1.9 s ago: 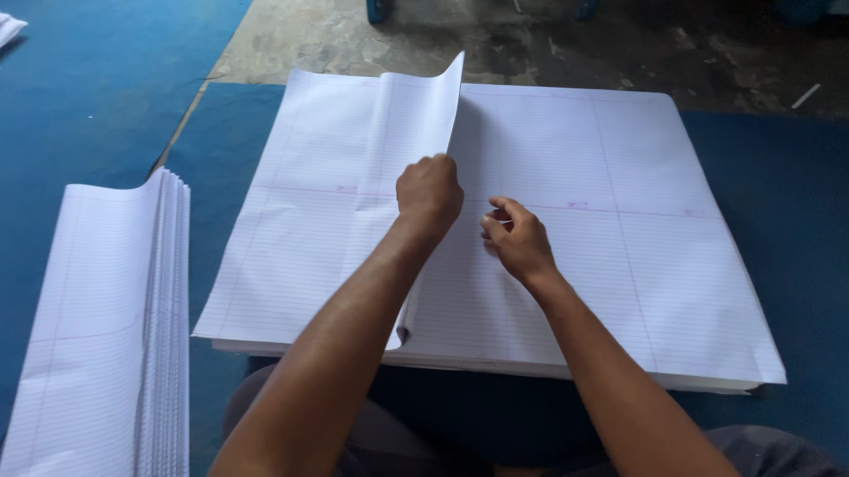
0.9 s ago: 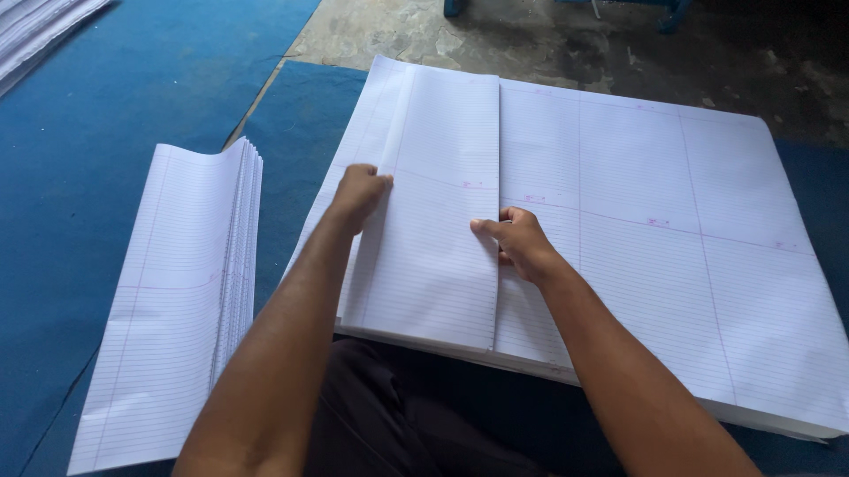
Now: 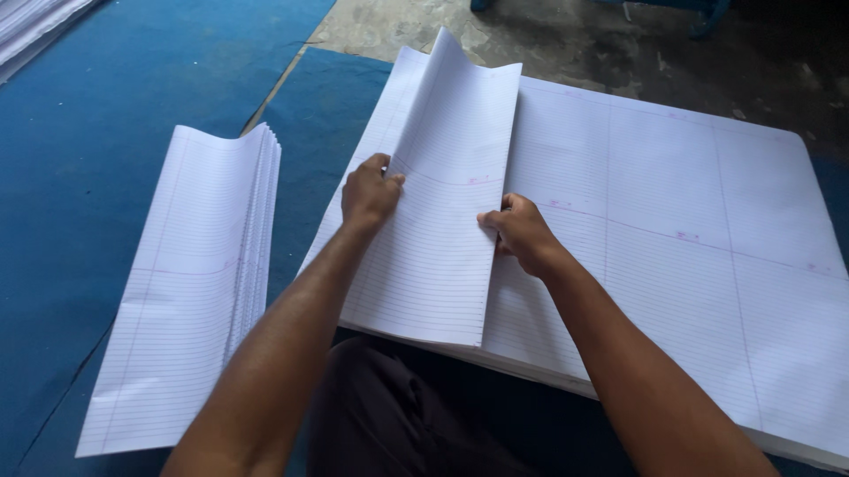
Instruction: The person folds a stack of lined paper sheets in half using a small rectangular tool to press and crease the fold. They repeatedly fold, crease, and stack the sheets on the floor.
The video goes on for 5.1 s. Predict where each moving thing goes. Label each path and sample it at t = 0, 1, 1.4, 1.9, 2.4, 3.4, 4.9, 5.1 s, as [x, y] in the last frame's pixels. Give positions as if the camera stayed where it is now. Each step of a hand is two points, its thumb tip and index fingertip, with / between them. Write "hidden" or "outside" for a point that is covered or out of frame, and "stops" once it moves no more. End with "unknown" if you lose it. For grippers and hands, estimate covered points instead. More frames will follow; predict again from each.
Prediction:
folded bundle of lined paper: [440, 199] [186, 260] [185, 294] [186, 292] [192, 291] [195, 288] [240, 275] [240, 275]
left hand: [401, 176]/[388, 161] [137, 237]/[124, 226] [136, 282]/[125, 271] [134, 278]/[129, 277] [140, 282]/[140, 286] [159, 280]/[110, 274] [669, 333]/[676, 308] [721, 357]/[726, 334]
right hand: [479, 213]/[487, 210] [232, 262]/[250, 247] [222, 304]/[242, 287] [226, 315]/[251, 282] [234, 298]/[248, 297] [206, 302]/[247, 271] [721, 305]/[725, 288] [820, 344]/[826, 329]

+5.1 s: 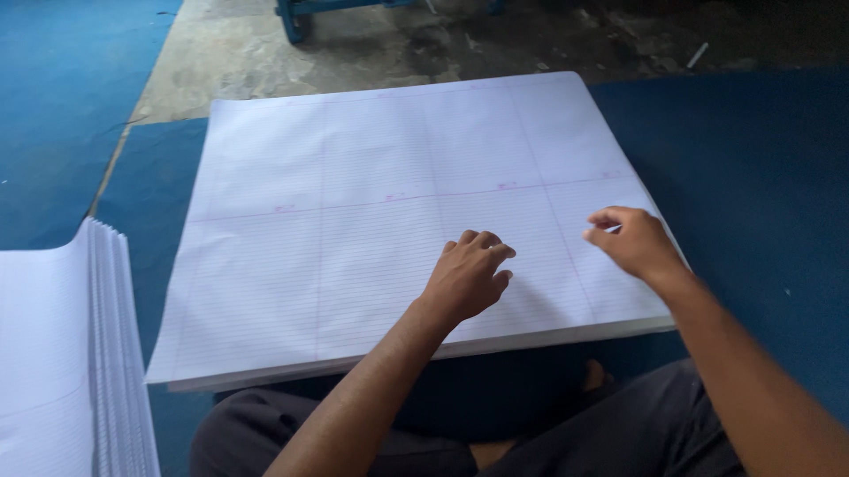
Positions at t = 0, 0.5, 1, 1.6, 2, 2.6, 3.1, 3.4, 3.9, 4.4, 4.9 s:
bundle of large lined paper sheets: [432, 199] [440, 201] [447, 198] [448, 197] [453, 194] [463, 191] [475, 188] stops
left hand: [508, 276]/[510, 255] [612, 295]/[615, 275] [626, 296]/[628, 276] [631, 279]/[629, 263] [658, 219]/[643, 228] [632, 173]/[618, 190] [630, 152]/[617, 166] [639, 138]/[625, 151] [683, 141]/[631, 143] [672, 148]/[654, 144] [672, 166]/[659, 136]
right hand: [586, 235]/[593, 222] [680, 243]/[685, 248] [696, 243]/[702, 244] [727, 285]/[721, 303] [709, 276]/[732, 301] [717, 298]/[742, 310] [733, 290]/[774, 296] [736, 284]/[776, 291] [735, 279]/[772, 288] stops

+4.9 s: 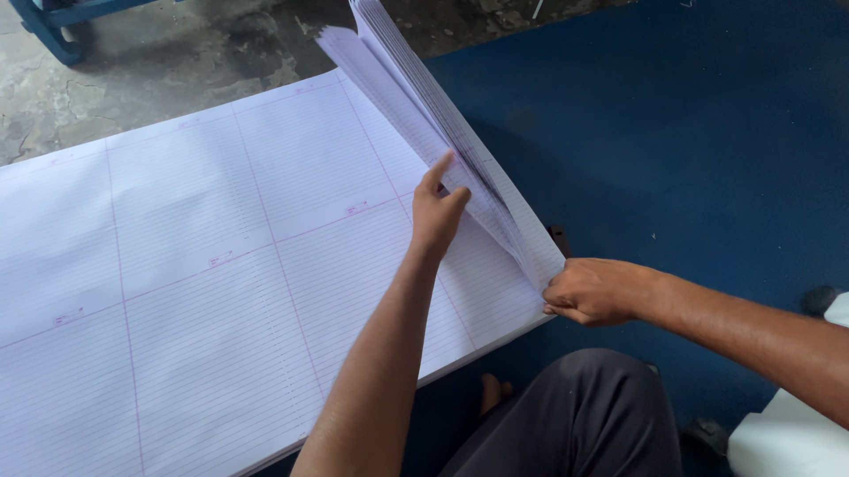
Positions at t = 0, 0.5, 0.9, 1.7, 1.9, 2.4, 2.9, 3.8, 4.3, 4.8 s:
left hand: [465, 192]/[448, 153] [472, 171]/[453, 162] [468, 176]/[453, 164] [469, 171]/[464, 170] [467, 174]/[465, 174] [462, 175]/[466, 183] [471, 172]/[428, 157] [531, 360]/[525, 252] [531, 360]/[512, 257] [522, 266]/[493, 238]
right hand: [543, 314]/[578, 316] [543, 316]/[576, 318] [544, 315]/[577, 318] [546, 316]/[578, 319] [546, 316]/[576, 317] [522, 254]/[554, 254] [516, 194]/[515, 207] [521, 196]/[518, 209] [520, 208]/[518, 218] [510, 209]/[514, 216]

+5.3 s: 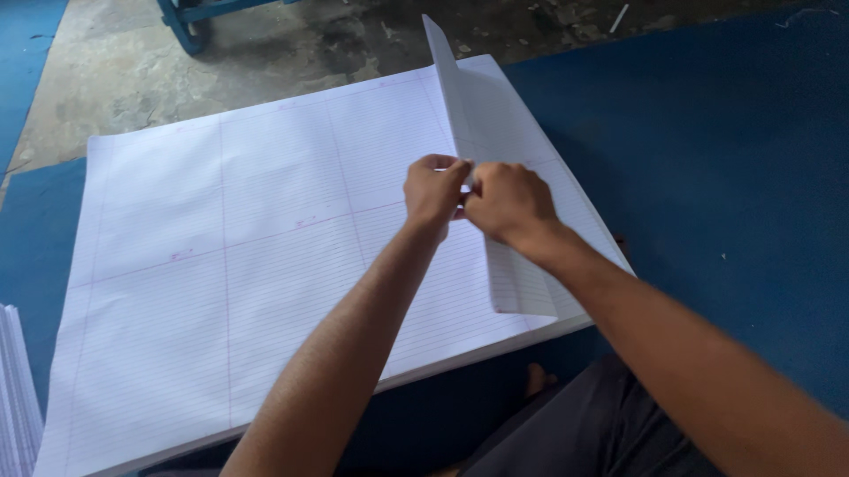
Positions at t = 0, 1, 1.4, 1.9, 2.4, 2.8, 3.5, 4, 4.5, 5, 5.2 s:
bundle of large lined paper sheets: [352, 215] [299, 234] [229, 254] [186, 267] [156, 276] [145, 278] [140, 275] [144, 274] [149, 273] [179, 270] [187, 261]
left hand: [467, 161]/[460, 168] [226, 248]/[220, 251] [133, 278]/[125, 278] [70, 297]/[61, 299] [29, 307]/[21, 310] [9, 310]/[5, 316] [13, 312]/[2, 315] outside [94, 298]/[46, 304] [113, 289]/[141, 256] [172, 280]/[144, 251]
right hand: [466, 200]/[476, 205] [320, 247]/[344, 198] [273, 258]/[302, 201] [234, 269]/[262, 212] [215, 276]/[239, 219] [205, 278]/[229, 223] [206, 242]/[238, 205] [231, 249]/[243, 204] [215, 245]/[241, 210] [382, 204]/[396, 190] [470, 186]/[478, 179]

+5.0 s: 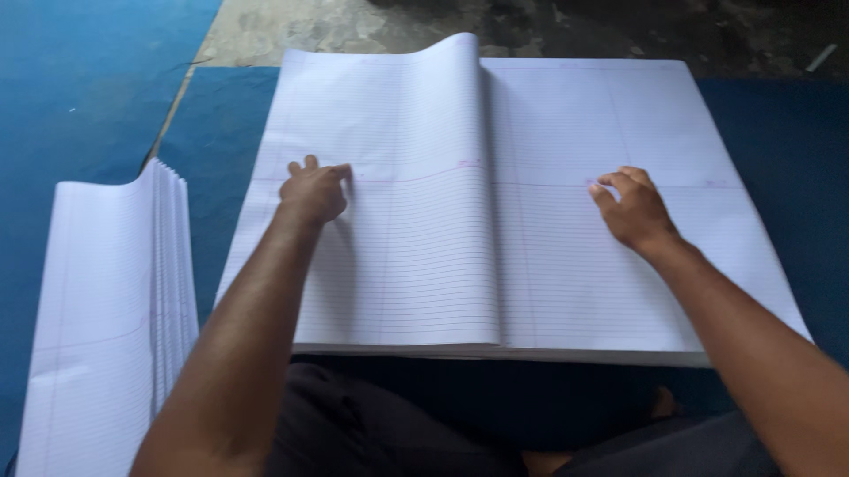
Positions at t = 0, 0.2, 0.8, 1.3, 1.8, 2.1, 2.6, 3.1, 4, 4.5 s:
bundle of large lined paper sheets: [378, 196] [390, 190] [412, 183] [419, 178] [407, 182] [398, 183] [385, 182] [384, 181] [376, 159] [374, 147]
dark brown rectangular creasing tool: hidden hidden [807, 277] [823, 262] [840, 245] [777, 156] [498, 195] [492, 229] [481, 100] [470, 60]
left hand: [327, 196]/[348, 174] [379, 204]/[355, 169] [411, 207]/[377, 167] [424, 204]/[387, 163] [408, 207]/[374, 165] [397, 208]/[363, 165] [387, 205]/[353, 166] [381, 204]/[346, 165] [377, 183]/[342, 147] [372, 170]/[341, 139]
right hand: [593, 188]/[602, 178] [686, 195]/[689, 190] [805, 274]/[806, 267] [795, 293]/[802, 295] [829, 251]/outside [776, 175]/[790, 146] [513, 214]/[487, 196] [498, 243]/[480, 239] [488, 108]/[479, 106] [473, 67]/[470, 63]

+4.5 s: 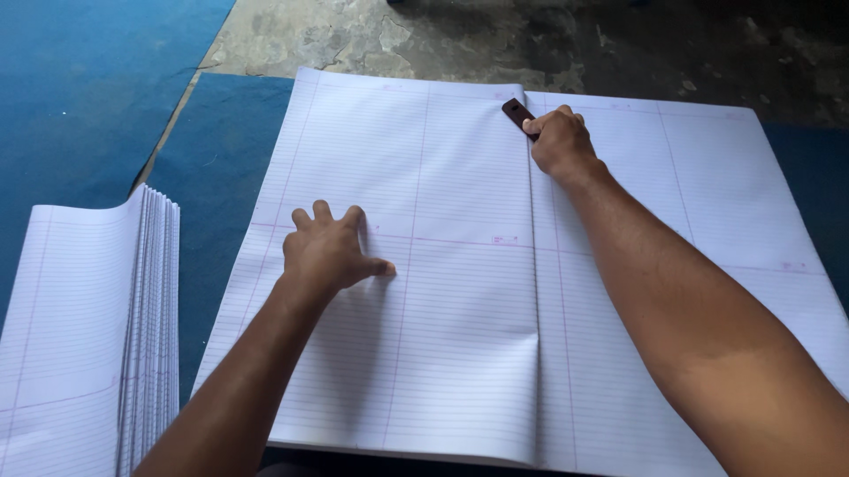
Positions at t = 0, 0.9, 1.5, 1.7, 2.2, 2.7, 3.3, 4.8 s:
bundle of large lined paper sheets: [401, 241] [397, 247] [404, 283] [407, 292] [412, 302] [409, 304] [403, 307] [431, 310]
dark brown rectangular creasing tool: [528, 125] [532, 129] [559, 271] [573, 342] outside outside [753, 372] [752, 392]
left hand: [396, 276]/[357, 225] [394, 283]/[352, 230] [400, 323]/[353, 252] [404, 330]/[355, 262] [407, 341]/[362, 270] [407, 342]/[360, 276] [405, 344]/[355, 278] [290, 318]/[261, 316]
right hand: [531, 135]/[527, 128] [544, 148]/[529, 127] [572, 281]/[551, 256] [582, 345]/[558, 325] outside outside [755, 394]/[744, 355] [575, 295]/[571, 300]

